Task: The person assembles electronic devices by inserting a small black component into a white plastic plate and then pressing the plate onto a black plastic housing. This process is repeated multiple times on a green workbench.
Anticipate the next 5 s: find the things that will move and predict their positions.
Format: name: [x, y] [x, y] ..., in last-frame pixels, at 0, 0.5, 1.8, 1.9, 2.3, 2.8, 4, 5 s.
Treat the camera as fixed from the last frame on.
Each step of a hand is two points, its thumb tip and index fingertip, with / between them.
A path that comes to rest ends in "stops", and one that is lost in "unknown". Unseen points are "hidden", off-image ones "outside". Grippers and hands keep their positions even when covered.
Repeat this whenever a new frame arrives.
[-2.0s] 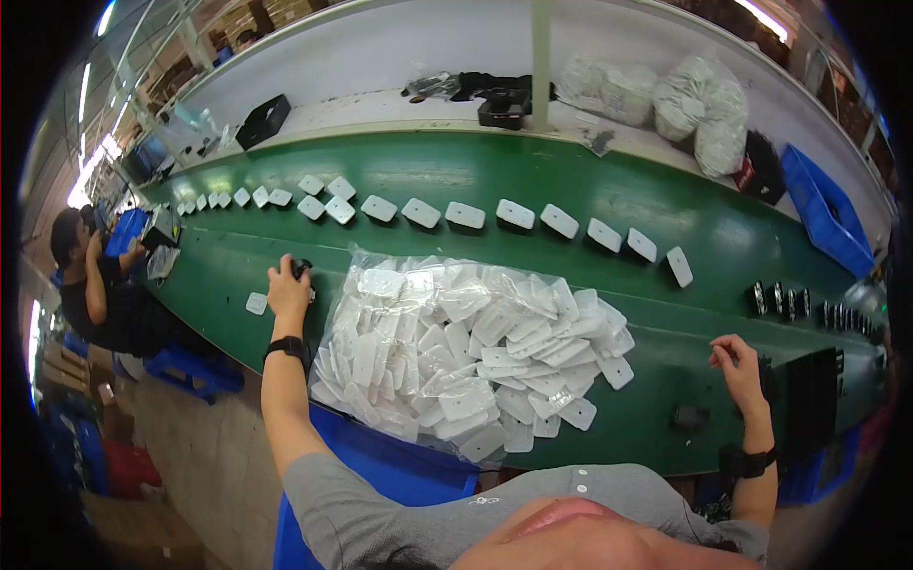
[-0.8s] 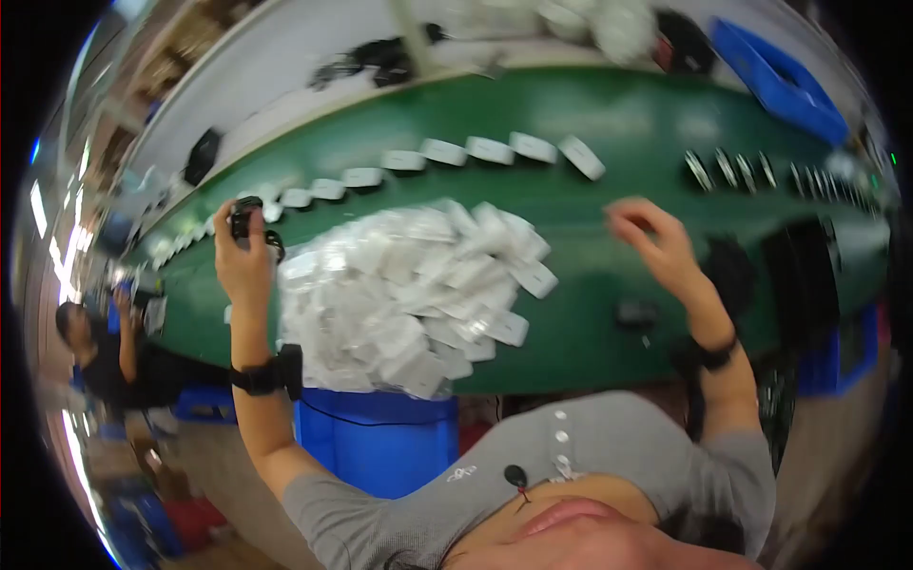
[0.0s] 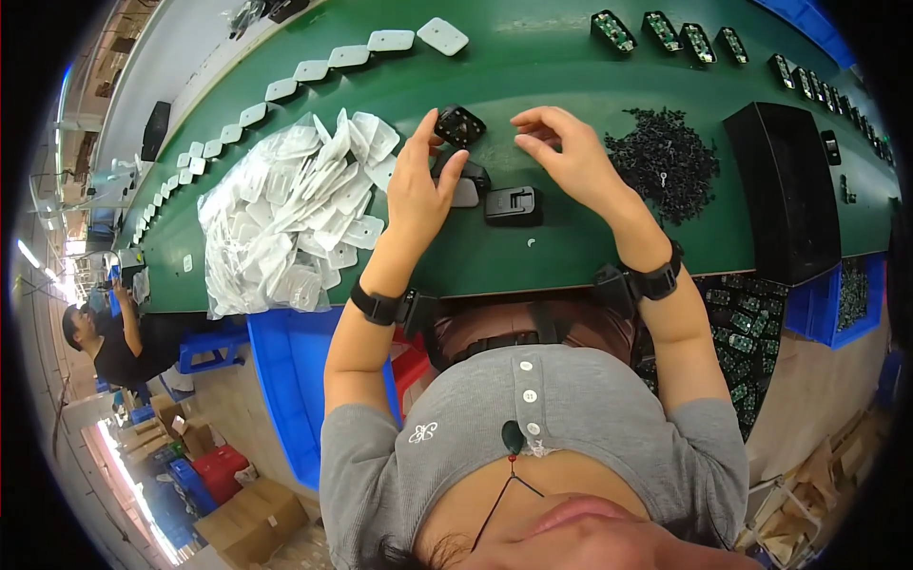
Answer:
white plastic plate: [464, 192] [444, 214] [478, 98] [467, 99] [478, 113] [480, 101] [480, 107] [495, 111]
black housing with circuit board: [613, 31] [613, 31] [613, 31] [613, 31] [613, 31] [613, 31] [613, 31] [581, 37]
black housing with circuit board: [459, 127] [461, 199] stops
small black pin: hidden [551, 160] [490, 77] [487, 83] [476, 113] [473, 106] [466, 109] [496, 106]
left hand: [467, 156]/[436, 113] [448, 228]/[422, 182] [461, 108]/[447, 90] [463, 110]/[455, 86] [467, 123]/[470, 111] [467, 120]/[471, 111] [434, 107]/[457, 101] [505, 102]/[478, 76]
right hand: [520, 140]/[516, 123] [568, 156]/[561, 135] [507, 71]/[500, 68] [501, 76]/[497, 73] [484, 106]/[486, 102] [483, 110]/[493, 109] [477, 120]/[490, 106] [569, 38]/[573, 12]

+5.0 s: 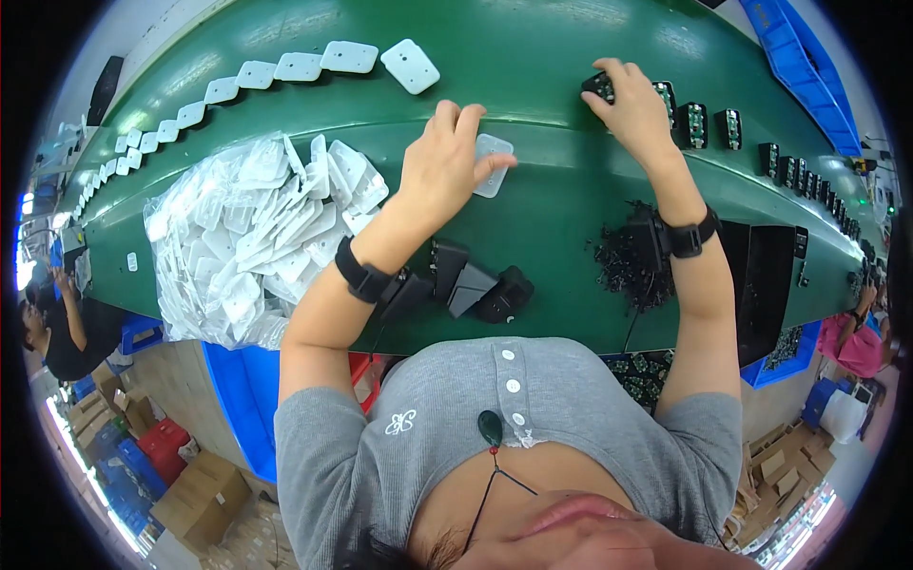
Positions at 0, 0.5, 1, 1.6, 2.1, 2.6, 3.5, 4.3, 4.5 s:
white plastic plate: [491, 164] [504, 169] [512, 158] [521, 143] [486, 67] hidden hidden hidden hidden
white plastic plate: hidden hidden hidden hidden hidden hidden [476, 190] [489, 178] [491, 168]
black housing with circuit board: [599, 90] [584, 152] [483, 170] [498, 124] [477, 49] hidden hidden hidden hidden
left hand: [505, 159]/[481, 120] [481, 184]/[498, 152] [452, 184]/[491, 155] [503, 160]/[494, 136] [351, 166]/[366, 138] [334, 181]/[342, 176] [462, 183]/[475, 172] [477, 182]/[487, 170] [476, 181]/[481, 160]
right hand: [588, 90]/[602, 62] [595, 167]/[598, 140] [518, 183]/[503, 154] [528, 126]/[526, 93] [478, 59]/[476, 39] [486, 20]/[489, 14] [591, 233]/[600, 228] [508, 179]/[510, 171] [506, 180]/[513, 175]

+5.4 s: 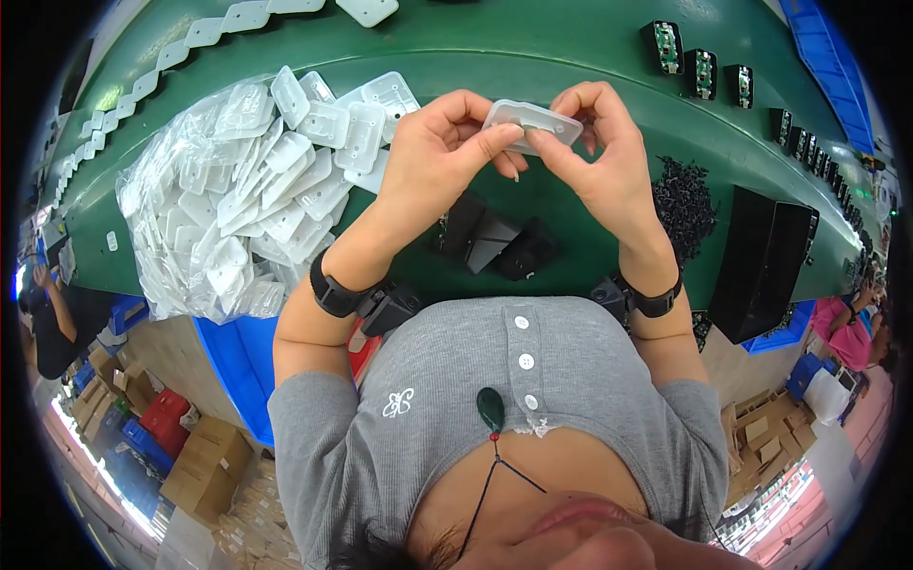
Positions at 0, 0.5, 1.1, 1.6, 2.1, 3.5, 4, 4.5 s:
white plastic plate: [532, 127] [491, 107] [511, 95] hidden hidden hidden hidden hidden
white plastic plate: hidden hidden hidden hidden hidden [301, 73] [470, 101] [525, 120]
black housing with circuit board: [662, 46] [662, 46] [614, 109] [507, 116] [507, 105] hidden hidden hidden
small black pin: [498, 102] [487, 99] [514, 89] hidden hidden hidden hidden hidden
left hand: [511, 125]/[508, 123] [479, 69]/[480, 71] [508, 128]/[505, 74] [461, 117]/[505, 91] [488, 130]/[510, 90] [299, 86]/[290, 63] [451, 109]/[464, 70] [514, 132]/[521, 114]
right hand: [531, 134]/[555, 108] [622, 17]/outside [631, 120]/[643, 89] [542, 131]/[527, 94] [552, 120]/[539, 85] [629, 9]/outside [666, 159]/[672, 150] [585, 130]/[587, 125]

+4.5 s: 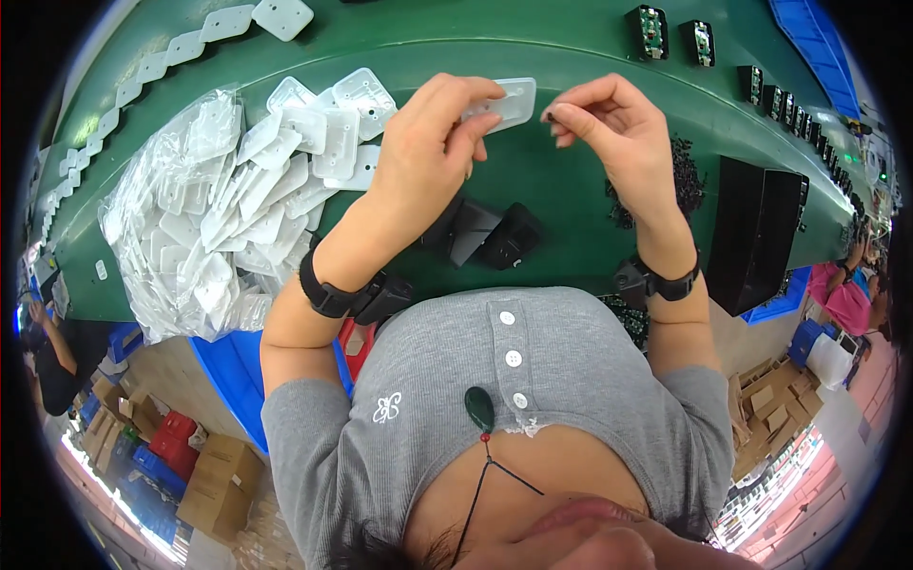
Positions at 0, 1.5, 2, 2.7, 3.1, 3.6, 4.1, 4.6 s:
white plastic plate: [499, 104] [508, 104] [467, 111] [499, 98] [477, 116] [498, 82] [520, 50] outside
black housing with circuit board: [649, 31] [649, 31] [649, 31] [586, 92] [489, 106] [484, 98] [470, 32] hidden
small black pin: [551, 118] hidden [463, 102] [502, 96] hidden hidden hidden hidden
left hand: [489, 117]/[494, 98] [488, 113]/[482, 116] [459, 68]/[462, 73] [481, 117]/[486, 78] [439, 107]/[485, 72] [435, 116]/[483, 82] [492, 75]/[476, 59] [382, 99]/[357, 56]
right hand: [562, 110]/[564, 105] [507, 117]/[530, 93] [580, 13]/outside [599, 102]/[610, 72] [517, 114]/[506, 76] [509, 118]/[494, 84] [515, 57]/[515, 16] outside

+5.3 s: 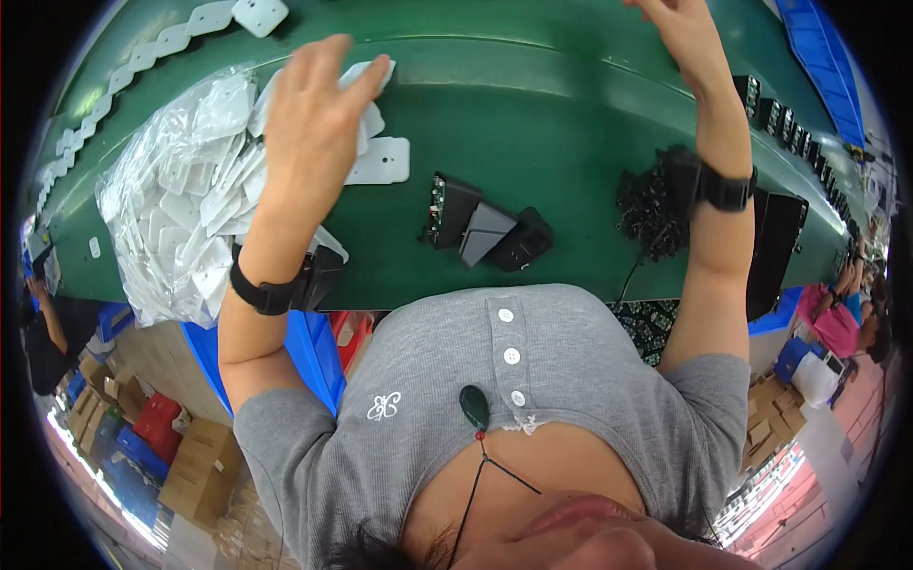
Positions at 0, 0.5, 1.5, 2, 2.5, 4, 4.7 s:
white plastic plate: [368, 78] [467, 94] [529, 118] [535, 106] [527, 102] [489, 103] [497, 102]
black housing with circuit board: [449, 209] [449, 209] [449, 209] hidden hidden [445, 221] [586, 123]
small black pin: hidden hidden [539, 114] [528, 110] [520, 109] hidden [500, 99]
left hand: [360, 90]/[389, 54] [436, 110]/[466, 65] [531, 121]/[533, 103] [517, 115]/[516, 76] [512, 116]/[508, 86] [502, 103]/[481, 47] [479, 122]/[504, 77]
right hand: outside [627, 177]/[638, 164] [552, 120]/[558, 99] [544, 117]/[562, 104] [527, 122]/[548, 115] [455, 232]/[454, 208] [612, 94]/[623, 86]

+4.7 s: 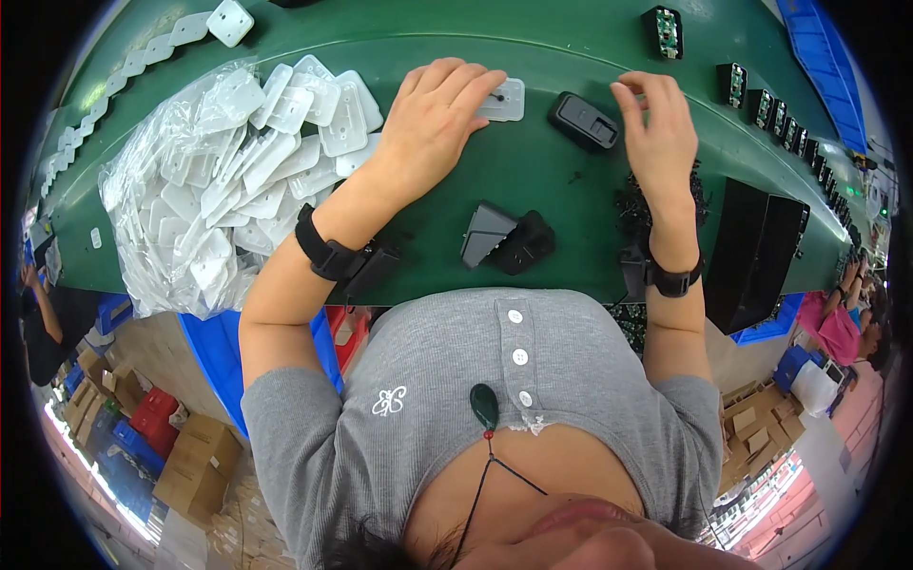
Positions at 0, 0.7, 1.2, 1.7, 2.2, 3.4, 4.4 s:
white plastic plate: [495, 100] hidden hidden [547, 7] hidden hidden hidden
white plastic plate: hidden hidden hidden hidden hidden [369, 110] [499, 87]
black housing with circuit board: [583, 121] [490, 100] [504, 91] outside hidden hidden hidden
small black pin: hidden hidden hidden hidden hidden [548, 139] [490, 97]
left hand: [477, 120]/[501, 75] [422, 113]/[470, 76] [469, 112]/[473, 68] [361, 104]/[330, 67] [296, 130]/[283, 98] [346, 133]/[354, 85] [483, 105]/[479, 104]
right hand: [610, 93]/[621, 85] [515, 118]/[495, 83] [516, 102]/[511, 56] [553, 5]/outside outside [559, 142]/[557, 132] [499, 109]/[507, 105]

